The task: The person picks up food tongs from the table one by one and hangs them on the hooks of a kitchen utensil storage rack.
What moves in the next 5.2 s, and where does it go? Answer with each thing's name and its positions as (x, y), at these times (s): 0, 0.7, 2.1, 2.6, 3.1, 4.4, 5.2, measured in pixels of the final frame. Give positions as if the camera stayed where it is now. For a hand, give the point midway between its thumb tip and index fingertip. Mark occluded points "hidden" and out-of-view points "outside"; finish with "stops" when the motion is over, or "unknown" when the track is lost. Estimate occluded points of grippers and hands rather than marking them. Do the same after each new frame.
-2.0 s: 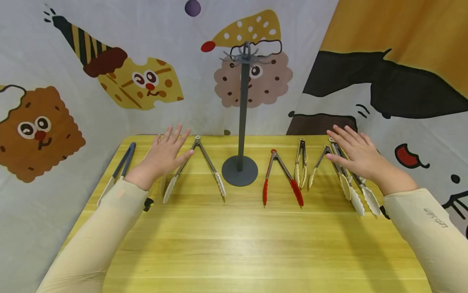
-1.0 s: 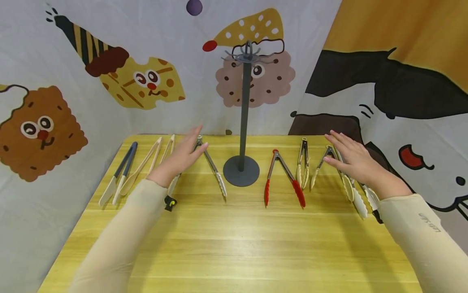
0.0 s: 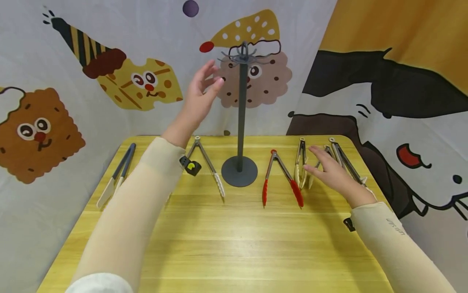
red-tipped tongs: (282, 176) (282, 176) (278, 172) (277, 172) (274, 173) (276, 159) (280, 147)
left hand: (220, 71) (229, 54) (235, 58) (236, 61) unknown
right hand: (309, 156) (289, 166) (276, 174) (276, 172) (273, 172) (279, 158) (284, 149)

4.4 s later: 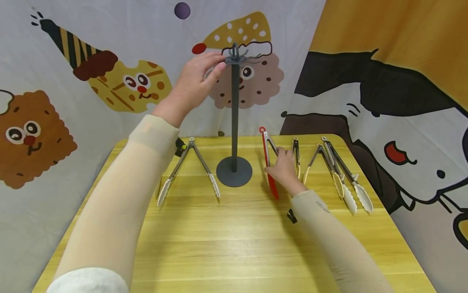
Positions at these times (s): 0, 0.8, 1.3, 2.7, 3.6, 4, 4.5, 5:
red-tipped tongs: (270, 159) (273, 146) (274, 135) (272, 102) (266, 107) (261, 109) (257, 109) (254, 103)
right hand: (273, 157) (277, 148) (280, 140) (274, 107) (264, 112) (260, 112) stops

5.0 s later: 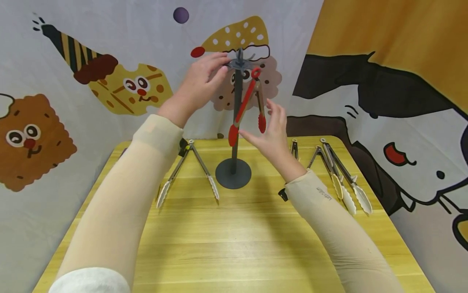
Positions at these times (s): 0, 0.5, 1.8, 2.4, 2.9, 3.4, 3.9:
red-tipped tongs: (250, 106) (242, 110) stops
narrow cream-sided tongs: (295, 151) (295, 151) (295, 151) (295, 151) (295, 151) (295, 151) (288, 160)
right hand: (254, 115) (267, 119) (298, 138) (305, 150) (296, 149) (290, 147) (292, 157)

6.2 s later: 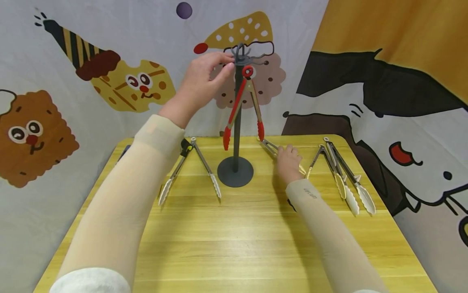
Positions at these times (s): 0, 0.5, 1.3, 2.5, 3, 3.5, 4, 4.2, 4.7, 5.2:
narrow cream-sided tongs: (276, 151) (276, 145) (285, 129) (310, 111) (301, 102) (296, 97) (279, 100) (276, 99) (271, 101) (267, 103)
right hand: (284, 156) (287, 152) (297, 144) (303, 129) (296, 123) (291, 120) (282, 121) (281, 121) (279, 121) (277, 123)

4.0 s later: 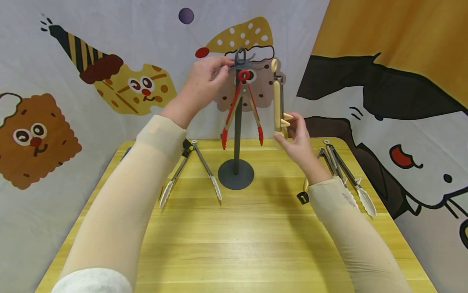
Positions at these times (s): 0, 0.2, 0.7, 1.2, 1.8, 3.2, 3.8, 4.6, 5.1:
narrow cream-sided tongs: (279, 103) (276, 101) (270, 103) (266, 106) (259, 109) (244, 112) stops
right hand: (282, 124) (281, 123) (279, 124) (277, 125) (269, 128) (298, 139) (305, 143) (315, 149) (320, 156)

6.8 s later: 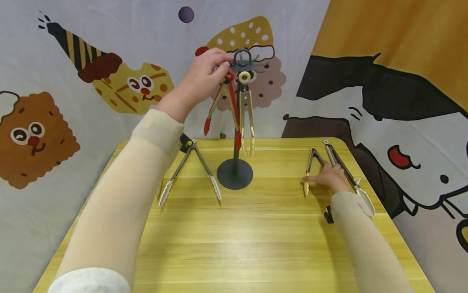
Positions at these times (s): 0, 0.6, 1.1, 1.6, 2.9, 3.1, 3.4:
steel tongs with cream tips: (317, 168) (317, 168) (308, 163) (305, 163) (300, 143) (303, 136) (304, 125)
right hand: (317, 171) (315, 170) (308, 169) (307, 168) (304, 145) (303, 141) (300, 134)

